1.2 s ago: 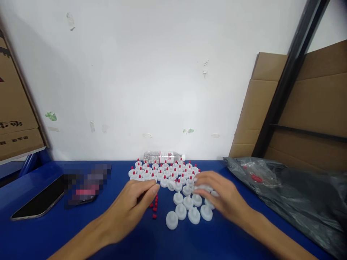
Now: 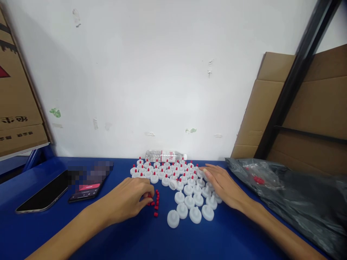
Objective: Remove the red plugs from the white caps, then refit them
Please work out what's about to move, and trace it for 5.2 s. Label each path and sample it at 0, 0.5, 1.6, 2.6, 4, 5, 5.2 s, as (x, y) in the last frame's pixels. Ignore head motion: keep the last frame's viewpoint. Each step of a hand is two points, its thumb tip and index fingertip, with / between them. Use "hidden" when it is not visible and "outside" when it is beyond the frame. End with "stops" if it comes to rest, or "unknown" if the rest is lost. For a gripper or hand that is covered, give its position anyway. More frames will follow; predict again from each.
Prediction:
white plastic cap: (201, 173) (205, 180) (207, 179) (201, 173) hidden hidden hidden
white plastic cap: hidden hidden hidden hidden hidden (197, 159) (203, 164)
left hand: (150, 197)/(151, 202) (158, 188)/(157, 195) (160, 193)/(150, 207) (154, 189)/(155, 193) (153, 189)/(157, 192) (154, 176)/(146, 194) (154, 183)/(153, 192)
right hand: (206, 173)/(198, 170) (202, 182)/(198, 177) (205, 182)/(201, 177) (206, 175)/(198, 170) (201, 161)/(200, 163) (194, 163)/(193, 162) (197, 161)/(199, 163)

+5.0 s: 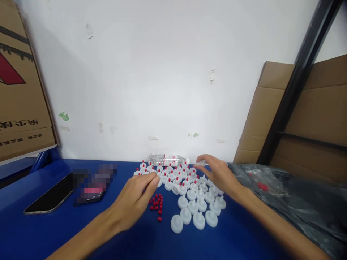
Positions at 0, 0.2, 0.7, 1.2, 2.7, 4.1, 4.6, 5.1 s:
white plastic cap: (201, 164) (206, 168) (201, 174) hidden hidden hidden hidden hidden
white plastic cap: hidden hidden hidden hidden hidden (197, 179) (197, 176) (180, 204)
left hand: (160, 180)/(152, 198) (160, 187)/(158, 195) (160, 190)/(164, 191) (160, 194)/(161, 198) (161, 191)/(160, 197) (159, 193)/(162, 196) (162, 189)/(167, 186) (172, 201)/(167, 211)
right hand: (198, 168)/(197, 167) (201, 166)/(202, 168) (201, 165)/(199, 173) (195, 185)/(195, 183) (195, 175)/(196, 176) (195, 177)/(197, 180) (191, 182)/(193, 176) (182, 213)/(186, 215)

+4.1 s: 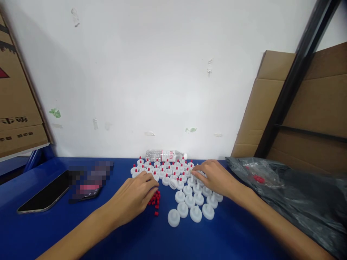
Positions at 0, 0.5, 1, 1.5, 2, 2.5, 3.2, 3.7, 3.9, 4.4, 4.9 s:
white plastic cap: (193, 174) (193, 171) (175, 199) (192, 166) (191, 167) hidden hidden hidden hidden hidden hidden
white plastic cap: (173, 184) (173, 184) (173, 184) (173, 184) (173, 184) (173, 184) (173, 184) (168, 184) (168, 181) (175, 200) (189, 170)
left hand: (155, 188)/(158, 191) (157, 185)/(163, 181) (167, 197)/(162, 206) (156, 184)/(157, 188) (154, 186)/(156, 187) (151, 186)/(153, 189) (151, 185)/(150, 192) (160, 189)/(165, 190) (157, 191)/(158, 194) (169, 202)/(165, 205) (153, 174)/(147, 188)
right hand: (192, 171)/(194, 175) (187, 177)/(189, 171) (177, 208)/(181, 209) (193, 164)/(192, 169) (191, 167)/(201, 182) (183, 182)/(177, 182) (179, 195)/(170, 188) (180, 191)/(166, 183) (178, 195)/(172, 170) (173, 202)/(168, 189) (188, 173)/(184, 166)

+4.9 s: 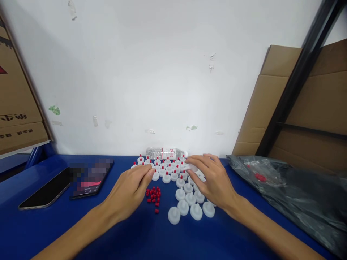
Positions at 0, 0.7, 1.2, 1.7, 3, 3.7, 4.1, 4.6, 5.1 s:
white plastic cap: (190, 168) (175, 182) (169, 188) stops
white plastic cap: hidden hidden hidden hidden hidden (185, 174) (187, 177) (174, 199) (185, 171)
left hand: (154, 172)/(147, 185) (149, 182)/(151, 186) (148, 182)/(150, 188) (160, 182)/(163, 182) (149, 177)/(152, 180) (146, 182)/(150, 185) (149, 177)/(151, 181) (168, 191)/(161, 208) (146, 172)/(145, 179)
right hand: (189, 171)/(185, 164) (178, 183)/(175, 182) (182, 179)/(181, 184) (178, 189)/(174, 184) (183, 179)/(179, 186) (186, 173)/(183, 178) (183, 180)/(181, 177) (175, 204)/(175, 209) (188, 172)/(180, 170)

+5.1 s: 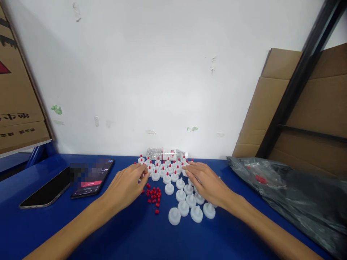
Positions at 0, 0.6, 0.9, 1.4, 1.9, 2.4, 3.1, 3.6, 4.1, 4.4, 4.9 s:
white plastic cap: hidden hidden (189, 172) (194, 171) (176, 198) (193, 167) (188, 172) hidden hidden hidden hidden
left hand: (147, 172)/(145, 180) (142, 178)/(146, 180) (143, 181)/(145, 186) (149, 172)/(150, 178) (169, 195)/(164, 208) (149, 167)/(142, 179) (144, 180)/(146, 183) stops
right hand: (188, 173)/(180, 171) (191, 169)/(187, 173) (189, 174)/(185, 175) (189, 170)/(190, 168) (174, 202)/(176, 210) (192, 169)/(189, 167) (190, 173)/(184, 173) (189, 175)/(182, 172) (192, 171)/(185, 172) (194, 166)/(190, 171) (191, 172)/(189, 176)

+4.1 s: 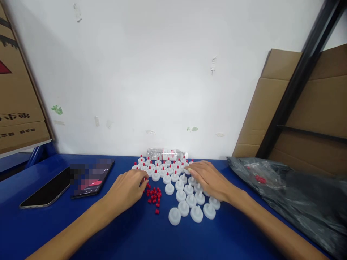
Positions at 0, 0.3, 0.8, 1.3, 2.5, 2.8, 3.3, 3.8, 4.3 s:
white plastic cap: hidden hidden hidden (191, 170) (195, 168) (175, 195) (180, 190) (191, 165) hidden
small red plug: hidden hidden hidden hidden hidden (167, 192) (155, 183) (145, 175) (145, 177)
left hand: (145, 179)/(147, 181) (145, 180)/(146, 184) (146, 179)/(146, 184) (146, 179)/(147, 184) (149, 179)/(148, 185) (167, 195)/(165, 195) (163, 178)/(152, 198) (149, 173)/(150, 179) (145, 177)/(149, 177)
right hand: (192, 171)/(185, 173) (194, 166)/(190, 171) (192, 172)/(189, 176) (191, 172)/(192, 179) (191, 171)/(190, 167) (176, 204)/(177, 202) (184, 194)/(181, 197) (196, 166)/(190, 166) (197, 160)/(192, 165)

